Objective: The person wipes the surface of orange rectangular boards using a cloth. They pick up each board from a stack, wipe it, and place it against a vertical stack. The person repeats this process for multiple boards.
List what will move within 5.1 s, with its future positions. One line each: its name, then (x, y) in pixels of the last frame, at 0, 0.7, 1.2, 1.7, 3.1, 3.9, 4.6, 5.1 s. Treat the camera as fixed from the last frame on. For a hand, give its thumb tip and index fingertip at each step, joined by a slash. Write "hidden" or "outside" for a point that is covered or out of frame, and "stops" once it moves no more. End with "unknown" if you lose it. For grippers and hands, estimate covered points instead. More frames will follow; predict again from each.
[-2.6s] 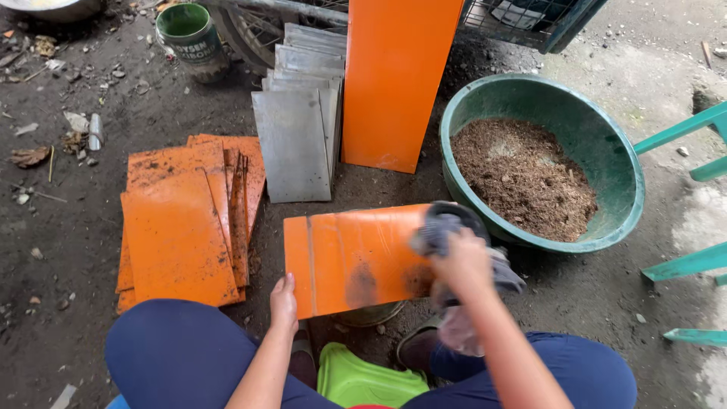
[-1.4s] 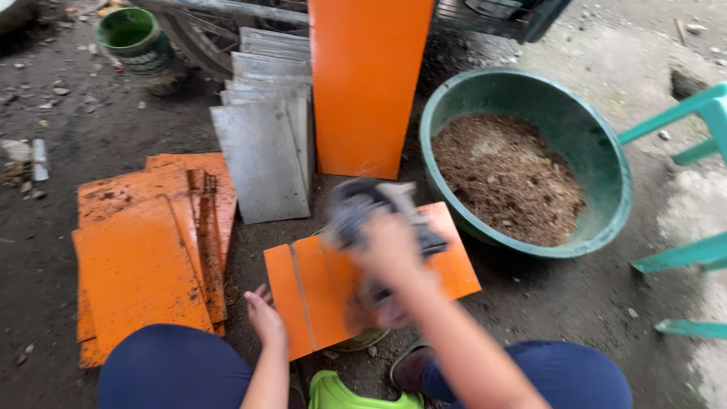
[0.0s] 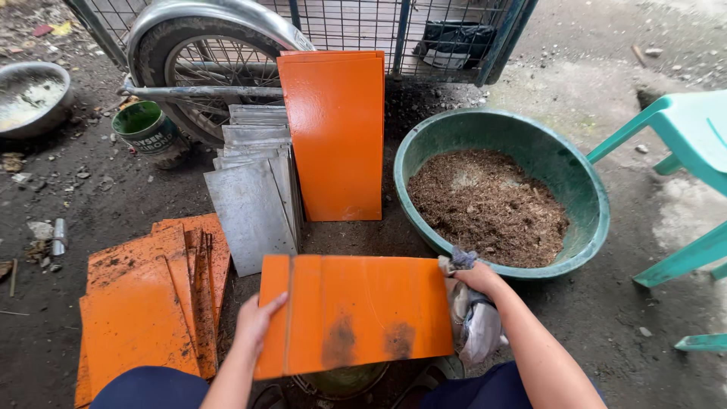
orange board with two dark stains: (354, 312) (382, 119) (343, 144) (338, 177) (336, 168) stops
plain orange board: (139, 318) (139, 318) (139, 318) (139, 318) (148, 346) (122, 347) (31, 305) (326, 298)
gray cloth: (471, 307) (468, 265) (461, 271) (471, 278) (374, 292) (372, 300) (474, 262) (490, 280)
left hand: (285, 296)/(280, 295) (364, 75)/(345, 61) (320, 117)/(309, 109) (330, 151)/(325, 144) (165, 395)/(176, 395) (134, 387)/(115, 382) outside (246, 331)/(250, 317)
right hand: (449, 271)/(461, 269) (462, 236)/(466, 233) (457, 247)/(463, 241) (461, 253)/(468, 244) (359, 309)/(371, 291) (352, 317)/(364, 302) (480, 244)/(491, 233) (502, 258)/(513, 246)

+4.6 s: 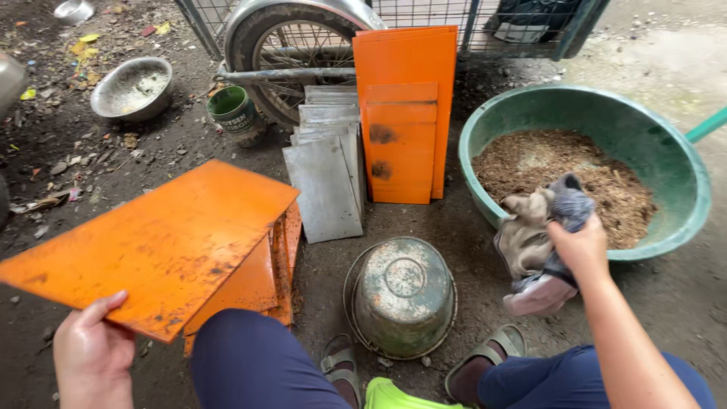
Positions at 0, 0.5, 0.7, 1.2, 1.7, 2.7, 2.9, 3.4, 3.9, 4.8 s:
plain orange board: (159, 248) (389, 270) (412, 287) (438, 293) (419, 307) (402, 290) (413, 283) (417, 279) (440, 288) (428, 281)
gray cloth: (545, 241) (564, 258) (549, 258) (395, 290) (530, 270) (487, 293) (545, 271) (516, 239) (372, 270) (368, 288)
left hand: (119, 298)/(110, 269) (318, 290)/(320, 279) (338, 300)/(341, 291) (333, 305)/(330, 307) (335, 312)/(326, 320) (321, 299)/(320, 311) (327, 298)/(329, 309) (322, 289)/(323, 297) (336, 314)/(340, 318) (282, 322)/(308, 297)
right hand: (553, 221)/(566, 212) (579, 235)/(592, 224) (555, 236)/(570, 227) (355, 331)/(348, 304) (507, 249)/(516, 246) (458, 329)/(452, 318) (535, 288)/(530, 271) (523, 268)/(500, 249) (341, 286)/(332, 283) (341, 322)/(338, 319)

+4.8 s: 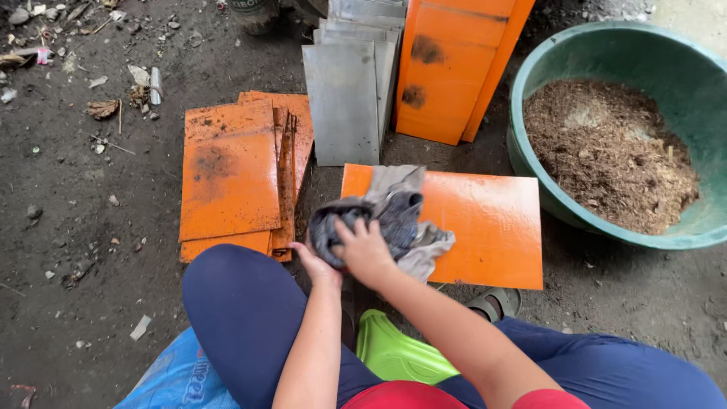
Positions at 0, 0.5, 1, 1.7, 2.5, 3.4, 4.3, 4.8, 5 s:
plain orange board: (443, 227) (435, 223) (429, 229) (430, 230) (439, 228) (433, 237) (438, 191) (444, 222) (436, 234)
gray cloth: (381, 225) (609, 216) (418, 234) (605, 217) (437, 255) (451, 228) (554, 239) (564, 239) (560, 246)
left hand: (285, 243)/(313, 221) (297, 215)/(299, 208) (335, 216)/(328, 219) (303, 212)/(311, 208) (288, 249)/(316, 231) (356, 220)/(339, 201) (326, 128)/(339, 139) (308, 202)/(309, 177) (330, 230)/(342, 221)
right hand: (348, 254)/(344, 250) (577, 249)/(564, 246) (379, 250)/(370, 234) (572, 210)/(579, 184) (439, 299)/(419, 293) (416, 228)/(410, 220) (564, 207)/(564, 199) (564, 249)/(571, 229) (561, 256)/(574, 239)

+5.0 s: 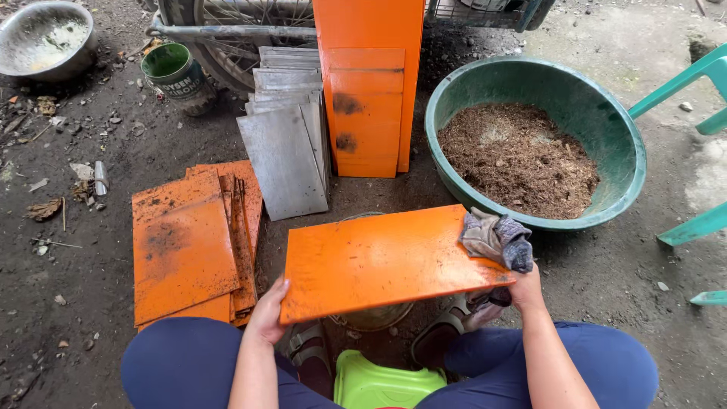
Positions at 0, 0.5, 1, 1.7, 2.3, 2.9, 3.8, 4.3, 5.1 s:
plain orange board: (389, 261) (380, 250) (381, 253) (381, 258) (378, 274) (379, 251) (378, 256) (385, 252) (380, 246)
gray cloth: (496, 248) (496, 253) (365, 260) (512, 204) (421, 228) (559, 189) (411, 224) (346, 262) (529, 213)
left hand: (287, 279)/(299, 269) (293, 269)/(303, 271) (289, 279)/(289, 290) (293, 274)/(294, 287) (290, 285)/(291, 291) (291, 280)/(293, 288) (307, 265)/(296, 260) (307, 277)/(309, 278) (276, 271)/(266, 276)
right hand: (499, 256)/(506, 238) (494, 239)/(505, 227) (321, 302)/(319, 280) (504, 206)/(513, 183) (385, 232)/(388, 226) (589, 170)/(592, 162) (421, 229)/(417, 186) (334, 296)/(325, 261) (536, 225)/(539, 195)

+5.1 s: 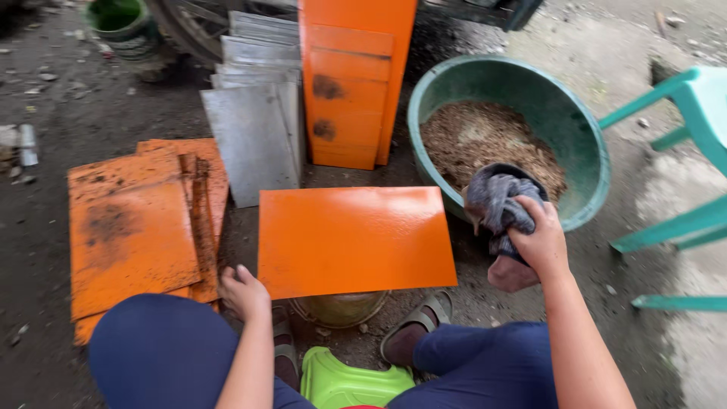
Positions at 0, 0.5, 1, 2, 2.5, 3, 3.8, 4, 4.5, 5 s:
plain orange board: (354, 241) (366, 241) (369, 238) (362, 246) (355, 255) (343, 253) (349, 214) (332, 225) (382, 217) (368, 219)
gray cloth: (505, 218) (333, 215) (313, 280) (301, 206) (349, 216) (465, 257) (500, 192) (404, 155) (327, 205) (577, 200)
left hand: (241, 263)/(229, 267) (266, 290)/(271, 279) (234, 299)/(271, 281) (270, 284)/(266, 278) (255, 209)/(252, 221) (252, 204)/(260, 211) (241, 199)/(245, 192) (250, 199)/(254, 193) (259, 213)/(259, 202) (261, 214)/(262, 209)
right hand: (511, 230)/(517, 201) (325, 230)/(313, 193) (324, 299)/(296, 286) (294, 214)/(285, 200) (349, 221)/(346, 206) (462, 228)/(459, 221) (500, 202)/(518, 169) (399, 179)/(392, 138) (325, 213)/(306, 184) (579, 185)/(586, 151)

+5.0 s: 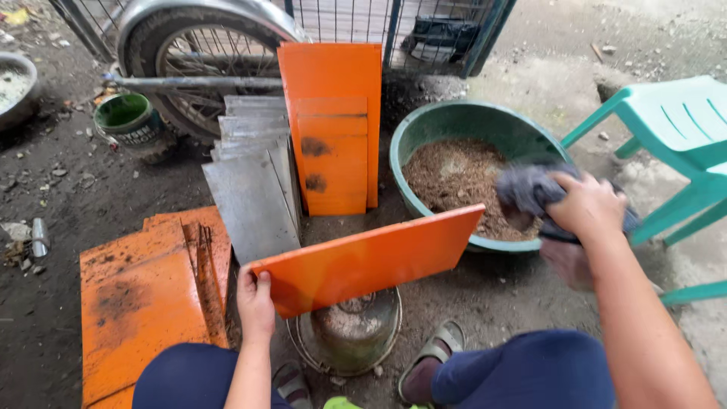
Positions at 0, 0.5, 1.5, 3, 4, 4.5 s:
plain orange board: (366, 261) (339, 271) (372, 246) (352, 229) (360, 229) (345, 235)
gray cloth: (551, 216) (418, 229) (496, 235) (455, 222) (490, 187) (416, 235)
left hand: (265, 271)/(265, 266) (247, 274)/(249, 271) (250, 285)/(254, 281) (279, 204)/(287, 200) (394, 170)/(375, 156) (407, 175)/(394, 165)
right hand: (548, 202)/(547, 172) (417, 236)/(407, 210) (484, 226)/(491, 205) (458, 205)/(471, 155) (486, 172)/(496, 147) (421, 225)/(425, 209)

